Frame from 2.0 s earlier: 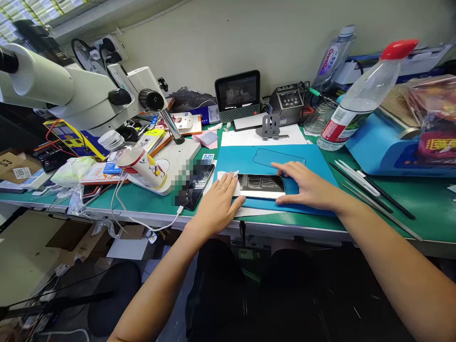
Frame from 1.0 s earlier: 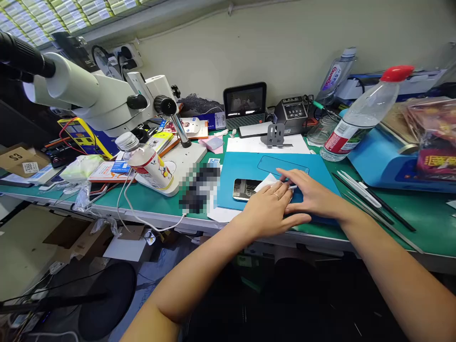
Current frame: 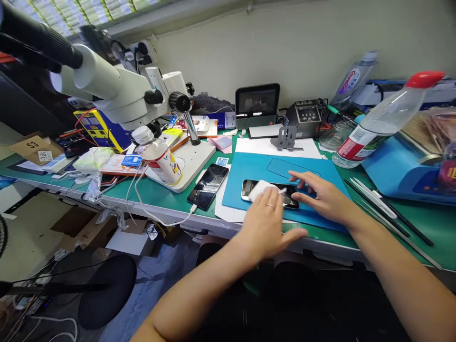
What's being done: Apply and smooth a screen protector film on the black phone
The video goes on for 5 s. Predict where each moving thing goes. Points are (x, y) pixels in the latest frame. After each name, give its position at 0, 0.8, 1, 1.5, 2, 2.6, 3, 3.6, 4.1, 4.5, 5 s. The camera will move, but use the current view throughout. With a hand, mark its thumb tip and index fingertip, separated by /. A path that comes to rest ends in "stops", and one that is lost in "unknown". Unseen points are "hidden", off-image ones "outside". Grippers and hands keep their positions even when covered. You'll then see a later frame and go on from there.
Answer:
white cleaning cloth: (261, 192) (268, 189) (255, 157) (253, 166) stops
clear black-edged screen protector: (293, 171) (293, 171) (293, 171) (293, 171) (293, 173) (307, 170) (321, 174) (275, 187) (283, 188) (284, 194) (282, 195)
left hand: (311, 233)/(282, 194) (261, 189)/(269, 190) (257, 164)/(260, 166) (273, 181)/(272, 177) (272, 166)/(274, 157) (327, 176)/(315, 146) (330, 171)/(330, 156) (260, 162)/(281, 164) (281, 201)/(277, 175) (279, 207)/(278, 182) (279, 209)/(280, 181)
right hand: (293, 195)/(286, 174) (301, 182)/(307, 163) (302, 182)/(307, 162) (302, 185)/(304, 164) (301, 183)/(303, 162) (312, 182)/(315, 157) (311, 192)/(314, 157) (324, 188)/(307, 160) (296, 207)/(292, 173) (292, 212)/(286, 185) (293, 214)/(286, 186)

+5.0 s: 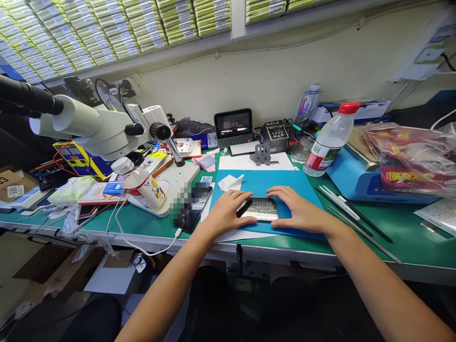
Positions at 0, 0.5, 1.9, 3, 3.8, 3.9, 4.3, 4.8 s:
left hand: (257, 221)/(256, 194) (237, 223)/(235, 194) (233, 218)/(235, 197) (237, 224)/(225, 201) (244, 226)/(230, 206) (245, 228)/(231, 206) (240, 225)/(230, 206) (226, 196)/(227, 189)

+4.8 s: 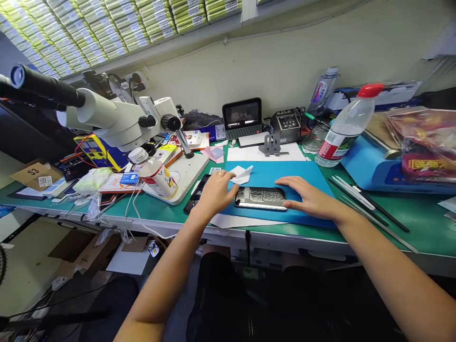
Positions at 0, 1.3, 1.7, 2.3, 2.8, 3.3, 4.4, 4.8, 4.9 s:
white cleaning cloth: (240, 175) (297, 199) (235, 180) (257, 199) (252, 194) (263, 192) (261, 186) stops
left hand: (237, 184)/(238, 179) (286, 194)/(287, 199) (231, 179)/(233, 182) (257, 213)/(259, 207) (247, 211)/(254, 204) (258, 209)/(266, 199) (258, 204)/(262, 193) stops
right hand: (281, 204)/(272, 184) (303, 187)/(273, 181) (299, 185)/(274, 179) stops

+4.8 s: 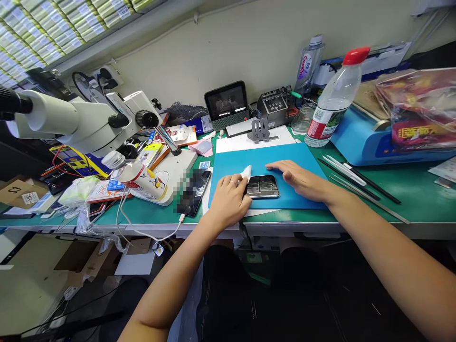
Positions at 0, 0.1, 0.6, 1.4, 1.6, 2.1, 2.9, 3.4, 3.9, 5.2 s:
white cleaning cloth: (246, 174) (247, 172) (248, 174) (246, 179) (256, 173) (258, 177) (252, 172) (257, 172) (259, 177) (232, 178)
left hand: (244, 193)/(247, 181) (245, 191)/(249, 179) (242, 191)/(249, 180) (243, 198)/(251, 184) (252, 191)/(257, 178) (253, 197)/(259, 182) (248, 190)/(255, 178) (254, 188)/(259, 178) (258, 192)/(261, 183) (243, 198)/(238, 183)

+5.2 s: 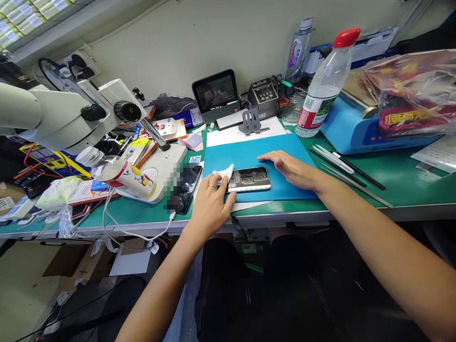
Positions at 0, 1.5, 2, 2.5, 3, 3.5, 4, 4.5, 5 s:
white cleaning cloth: (224, 173) (247, 170) (247, 174) (250, 178) (253, 168) (255, 170) (227, 174) (243, 169) (245, 170)
left hand: (235, 193)/(231, 178) (257, 171)/(240, 170) (249, 172)/(243, 169) (251, 188)/(249, 188) (253, 180)/(253, 175) (250, 182)/(253, 176) (226, 190)/(232, 179) (240, 178)/(242, 175) (245, 176)/(245, 175)
right hand: (277, 161)/(254, 162) (277, 161)/(254, 162) (260, 175)/(261, 176) (264, 167)/(259, 169) (263, 169)/(259, 170) (263, 167)/(255, 159) (261, 169)/(254, 165) stops

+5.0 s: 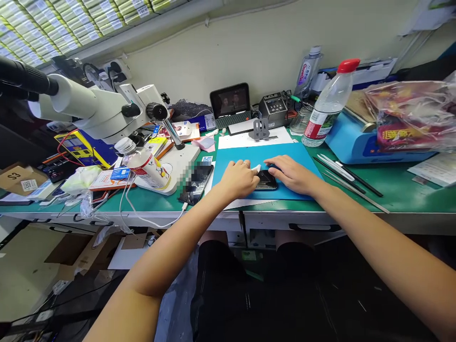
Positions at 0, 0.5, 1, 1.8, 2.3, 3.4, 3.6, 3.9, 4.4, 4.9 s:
white cleaning cloth: (255, 170) (260, 170) (259, 174) (255, 170) (258, 170) (257, 168) (254, 170) (255, 171) (258, 169) (258, 180)
left hand: (255, 175)/(254, 175) (257, 179)/(258, 174) (258, 184)/(259, 175) (256, 178)/(256, 173) (257, 183)/(262, 175) (259, 165)/(255, 171) (259, 172)/(253, 180) (259, 174)/(256, 180) (259, 170)/(258, 175) (256, 187)/(264, 183)
right hand: (270, 170)/(263, 165) (270, 169)/(263, 157) (268, 171)/(262, 157) (272, 170)/(263, 156) (272, 169)/(263, 156) (274, 168)/(262, 157) (274, 168)/(262, 159) (274, 169)/(261, 159) (269, 171)/(259, 167) (266, 176)/(260, 174)

